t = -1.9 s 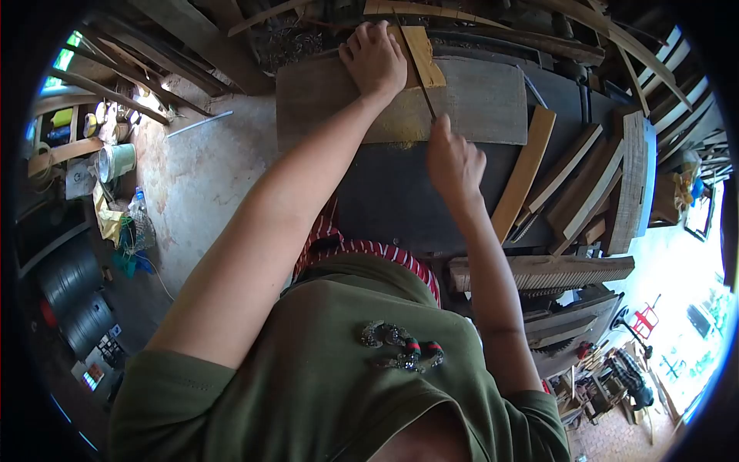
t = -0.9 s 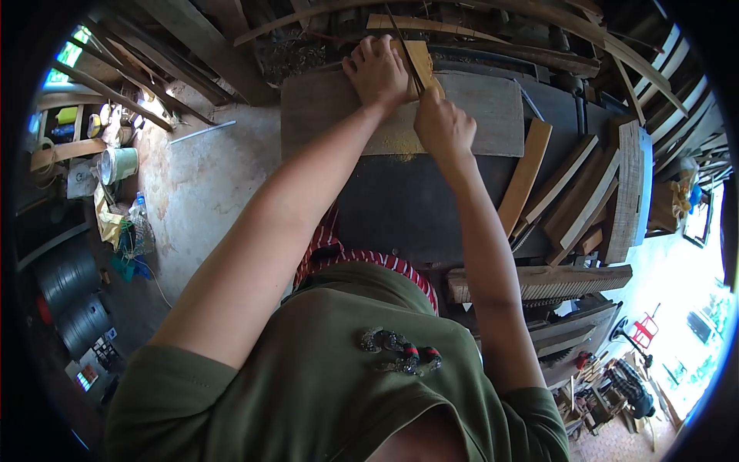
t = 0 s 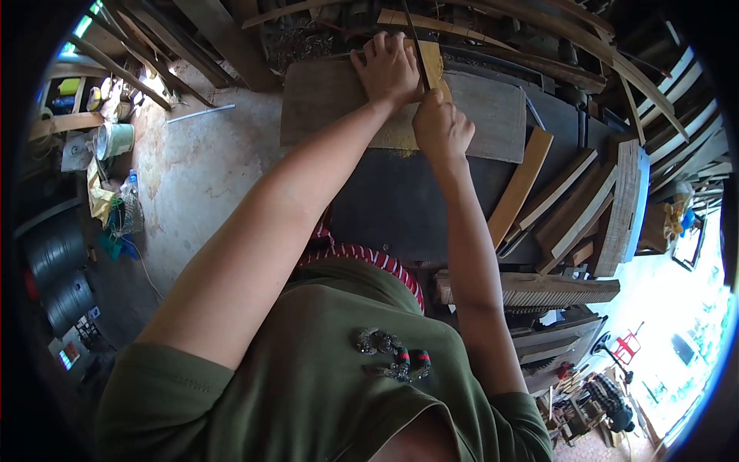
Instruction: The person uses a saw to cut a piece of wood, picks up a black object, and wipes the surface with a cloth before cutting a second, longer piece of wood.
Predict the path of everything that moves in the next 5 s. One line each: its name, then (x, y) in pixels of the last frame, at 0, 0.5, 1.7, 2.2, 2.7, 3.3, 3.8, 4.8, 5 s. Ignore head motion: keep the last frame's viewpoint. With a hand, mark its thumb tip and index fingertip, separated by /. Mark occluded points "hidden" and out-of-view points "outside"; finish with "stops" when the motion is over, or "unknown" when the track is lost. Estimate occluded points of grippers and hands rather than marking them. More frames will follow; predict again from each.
thin hand saw: (419, 55) (421, 61) (428, 94) (425, 84) (424, 72) (424, 72) (426, 89) (430, 110) (423, 71)
right hand: (432, 106)/(434, 111) (432, 118)/(435, 120) (440, 148)/(443, 149) (437, 138)/(439, 138) (435, 123)/(436, 124) (434, 130)/(437, 132) (434, 143)/(438, 142) (440, 166)/(442, 165) (434, 124)/(436, 124)

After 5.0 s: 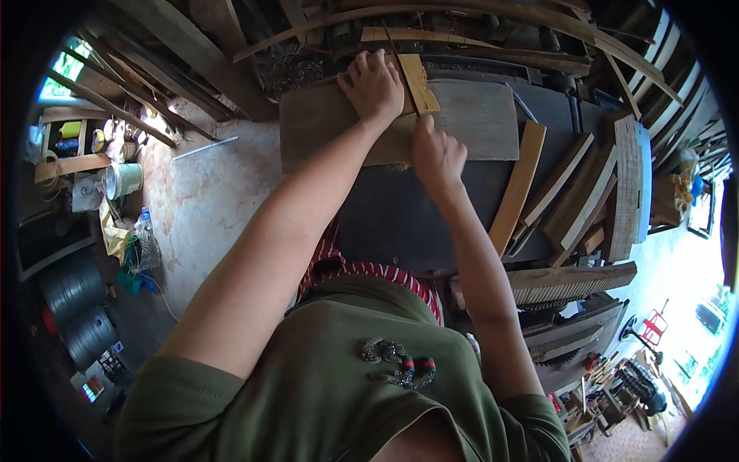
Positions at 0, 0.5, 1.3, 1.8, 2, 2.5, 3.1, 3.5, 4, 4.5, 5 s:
thin hand saw: (406, 84) (406, 81) (412, 96) (408, 83) (404, 74) (404, 80) (416, 104) (408, 87) (411, 93) (410, 86) (407, 82)
right hand: (425, 134)/(427, 134) (424, 134)/(427, 134) (431, 150)/(434, 147) (426, 127)/(431, 129) (421, 117)/(427, 119) (425, 122)/(427, 122) (434, 152)/(437, 153) (426, 131)/(430, 131) (430, 140)/(435, 141) (431, 136)/(433, 136) (430, 134)/(432, 134)

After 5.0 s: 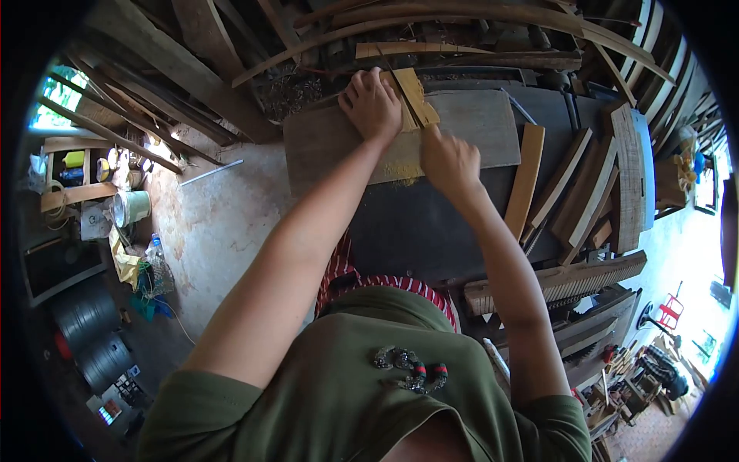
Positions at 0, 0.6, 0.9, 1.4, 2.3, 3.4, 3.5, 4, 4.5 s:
thin hand saw: (405, 98) (416, 114) (395, 79) (396, 79) (401, 88) (421, 130) (429, 147) stops
right hand: (432, 148)/(434, 147) (439, 165)/(442, 166) (419, 121)/(423, 119) (417, 117)/(421, 116) (425, 129)/(427, 126) (442, 179)/(446, 178) (452, 203)/(455, 203) (452, 209)/(457, 208) (449, 198)/(453, 196)

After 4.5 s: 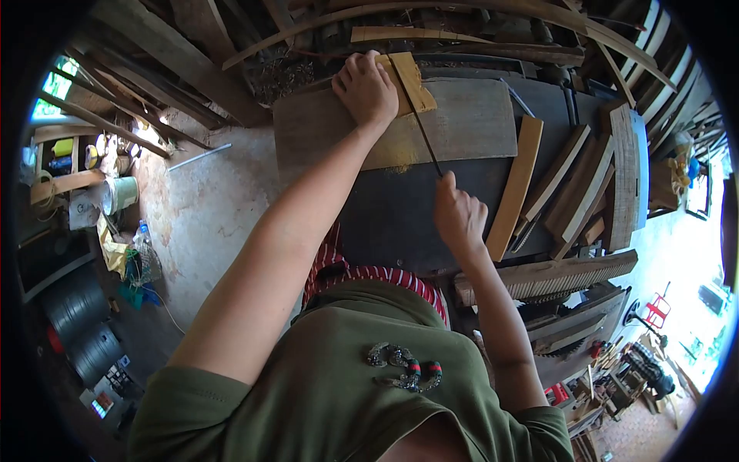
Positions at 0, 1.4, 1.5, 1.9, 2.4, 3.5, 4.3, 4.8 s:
thin hand saw: (425, 137) (400, 77) (412, 103) (400, 78) (402, 83) (418, 119) (407, 97) (419, 120)
left hand: (378, 65)/(373, 53) (380, 67)/(372, 52) (378, 65)/(370, 54) (379, 66)/(372, 52) (381, 65)/(373, 52) (388, 59)/(374, 51) (390, 60)/(373, 52) (358, 149)/(357, 134)
right hand: (443, 187)/(447, 185) (417, 118)/(424, 118) (434, 156)/(438, 156) (423, 128)/(427, 127) (424, 130)/(427, 132) (439, 169)/(442, 168) (429, 145)/(432, 148) (438, 169)/(445, 175)

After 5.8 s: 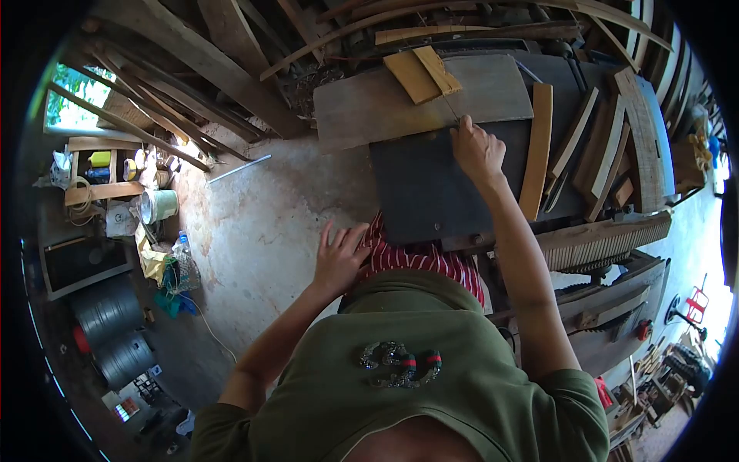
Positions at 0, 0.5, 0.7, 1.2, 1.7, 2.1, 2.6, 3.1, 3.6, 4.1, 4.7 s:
black plastic cover: hidden (333, 285) (343, 283) (331, 259) (368, 268) (367, 271) (343, 280) (460, 207) (591, 234) (634, 286) (628, 298)
left hand: (368, 262)/(366, 248) (326, 295)/(325, 288) (351, 285)/(337, 276) (311, 253)/(319, 259) (357, 276)/(348, 271) (357, 283)/(347, 278) (336, 293)/(329, 282) (417, 260)/(385, 136) (587, 301)/(600, 148) (630, 311)/(661, 214) (628, 305)/(659, 226)
right hand: (454, 132)/(466, 129) (458, 137)/(467, 130) (458, 140)/(467, 128) (466, 135)/(476, 117) (472, 154)/(478, 134) (418, 220)/(414, 211) (358, 273)/(362, 272) (472, 251)/(498, 220) (646, 299)/(663, 257) (631, 317)/(633, 306) (608, 355)/(614, 345)

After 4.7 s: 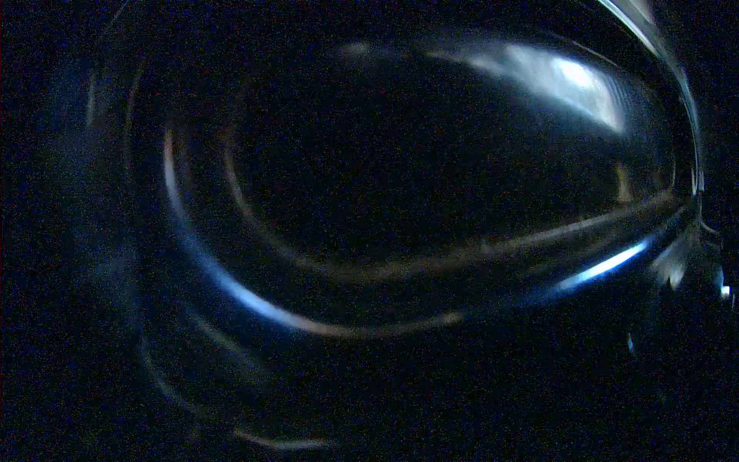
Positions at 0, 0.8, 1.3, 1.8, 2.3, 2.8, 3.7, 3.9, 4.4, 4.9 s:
thin hand saw: (223, 154) (223, 154) (223, 154) (223, 154) (223, 154) (223, 154) (201, 146) (203, 152) (206, 148) (209, 147)
black plastic cover: (427, 185) (517, 160) (422, 177) (186, 245) (270, 342) (291, 313) hidden hidden hidden hidden
left hand: (440, 192)/(376, 40) (495, 123)/(444, 8) (362, 128)/(311, 38) (190, 274)/(145, 251) (279, 350)/(258, 346) (300, 317)/(288, 323) (181, 156)/(166, 159) stops
right hand: (587, 161)/(584, 147) (591, 150)/(591, 137) (591, 150)/(588, 138) (383, 133)/(366, 122) (291, 297)/(292, 307) (273, 304)/(275, 309) (239, 151)/(240, 146) (241, 158)/(237, 152) (242, 152)/(240, 147) (245, 153)/(245, 148)

